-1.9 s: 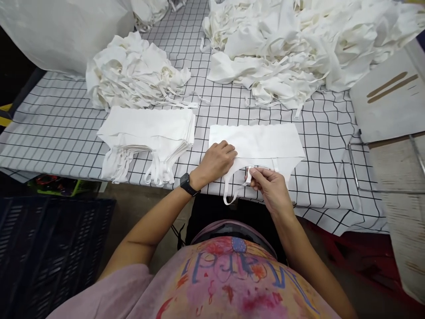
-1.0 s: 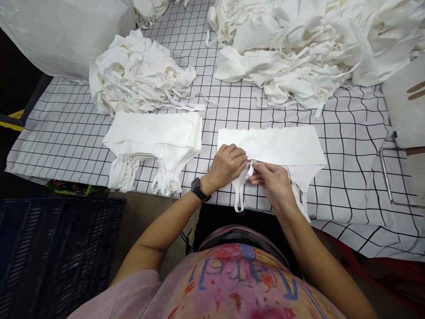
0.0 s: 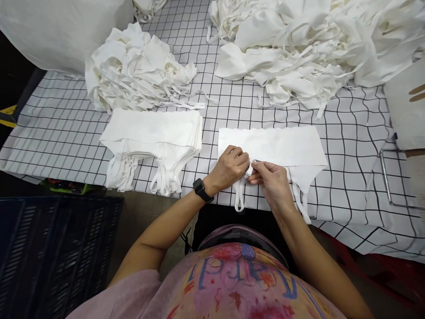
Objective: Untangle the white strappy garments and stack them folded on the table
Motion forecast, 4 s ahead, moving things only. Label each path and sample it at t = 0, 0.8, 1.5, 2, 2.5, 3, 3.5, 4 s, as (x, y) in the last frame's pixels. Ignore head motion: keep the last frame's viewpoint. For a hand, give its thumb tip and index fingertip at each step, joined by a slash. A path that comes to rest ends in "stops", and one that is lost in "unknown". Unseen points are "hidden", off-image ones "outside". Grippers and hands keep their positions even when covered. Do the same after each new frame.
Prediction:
left hand: (247, 159)/(243, 168) (243, 157)/(243, 164) (232, 155)/(234, 140) (224, 150)/(225, 141) (216, 149)/(224, 146) (226, 152)/(225, 142) (243, 175)/(249, 169) (248, 183)/(259, 168)
right hand: (250, 162)/(251, 169) (245, 165)/(249, 176) (313, 142)/(317, 141) (309, 143)/(313, 127) (320, 142)/(317, 132) (320, 140)/(317, 132) (321, 140)/(319, 132) (303, 156)/(291, 140)

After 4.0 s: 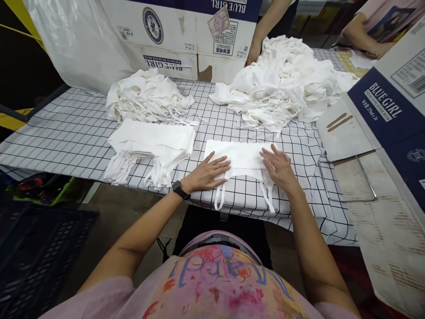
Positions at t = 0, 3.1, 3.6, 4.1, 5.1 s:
left hand: (227, 181)/(235, 169) (222, 175)/(229, 169) (222, 174)/(229, 169) (223, 177)/(229, 170) (212, 168)/(227, 165)

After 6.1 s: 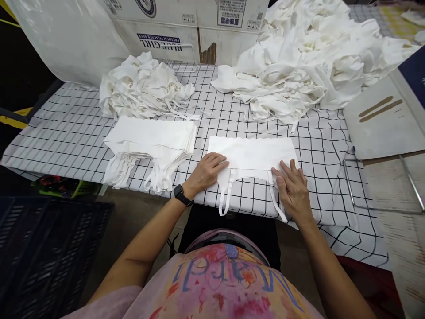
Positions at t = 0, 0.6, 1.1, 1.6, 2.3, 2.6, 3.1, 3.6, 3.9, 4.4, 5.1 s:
white strappy bra top: (252, 160) (252, 160) (252, 160) (252, 160) (250, 159) (251, 158) (250, 158) (250, 159) (251, 159) (255, 158) (254, 207)
left hand: (215, 166)/(229, 164) (215, 169)/(232, 167) (214, 169)/(232, 167) (215, 163)/(227, 159) (214, 141)/(211, 132) (212, 143)/(213, 141) (212, 143)/(213, 141) (214, 140)/(214, 139) (213, 139)/(213, 139) (217, 141)/(216, 138) (101, 171)/(107, 162)
right hand: (278, 179)/(270, 169) (280, 178)/(273, 167) (278, 178)/(270, 169) (292, 168)/(289, 162) (286, 142)/(290, 145) (287, 143)/(292, 144) (290, 143)/(293, 141) (290, 142)/(291, 141) (292, 141)/(292, 141) (294, 139)/(295, 138) (379, 191)/(415, 174)

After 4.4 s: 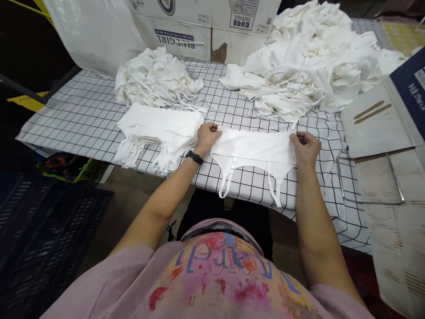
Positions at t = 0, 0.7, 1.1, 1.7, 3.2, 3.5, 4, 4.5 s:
white strappy bra top: (254, 152) (254, 163) (139, 175) (162, 132) (166, 128) stops
left hand: (221, 133)/(220, 130) (131, 130)/(135, 125) (31, 141)/(33, 142) (121, 108)/(121, 109) (131, 113)/(131, 108) (135, 128)/(140, 117) (115, 120)/(125, 112) (105, 146)/(109, 146)
right hand: (291, 136)/(292, 136) (348, 155)/(373, 141) (190, 149)/(197, 145) (190, 117)/(195, 121) (182, 124)/(184, 118) (176, 145)/(174, 132) (185, 145)/(183, 130) (246, 158)/(250, 146)

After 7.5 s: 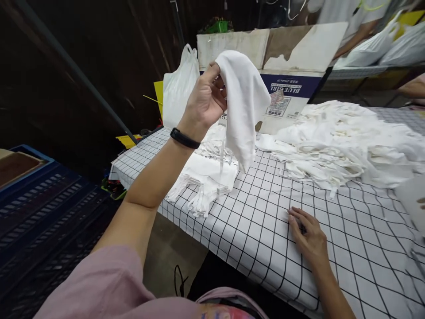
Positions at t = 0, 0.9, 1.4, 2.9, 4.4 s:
white strappy bra top: (242, 102) (301, 235) (299, 245) (321, 210) (287, 252)
left hand: (210, 60)/(221, 65) (270, 217)/(268, 211) (326, 228)/(327, 220) (285, 177)/(274, 174) (234, 241)/(242, 245)
right hand: (290, 218)/(287, 213) (319, 215)/(308, 213) (314, 222)/(300, 215) (388, 209)/(383, 214) (341, 303)/(338, 309)

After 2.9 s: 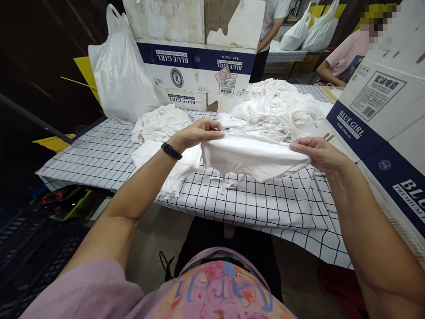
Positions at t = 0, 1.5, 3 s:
white strappy bra top: (254, 157) (243, 200) (243, 155)
left hand: (227, 138)/(221, 140) (203, 207)/(210, 207) (237, 177)/(232, 160)
right hand: (289, 146)/(290, 152) (275, 217)/(276, 222) (251, 131)/(251, 130)

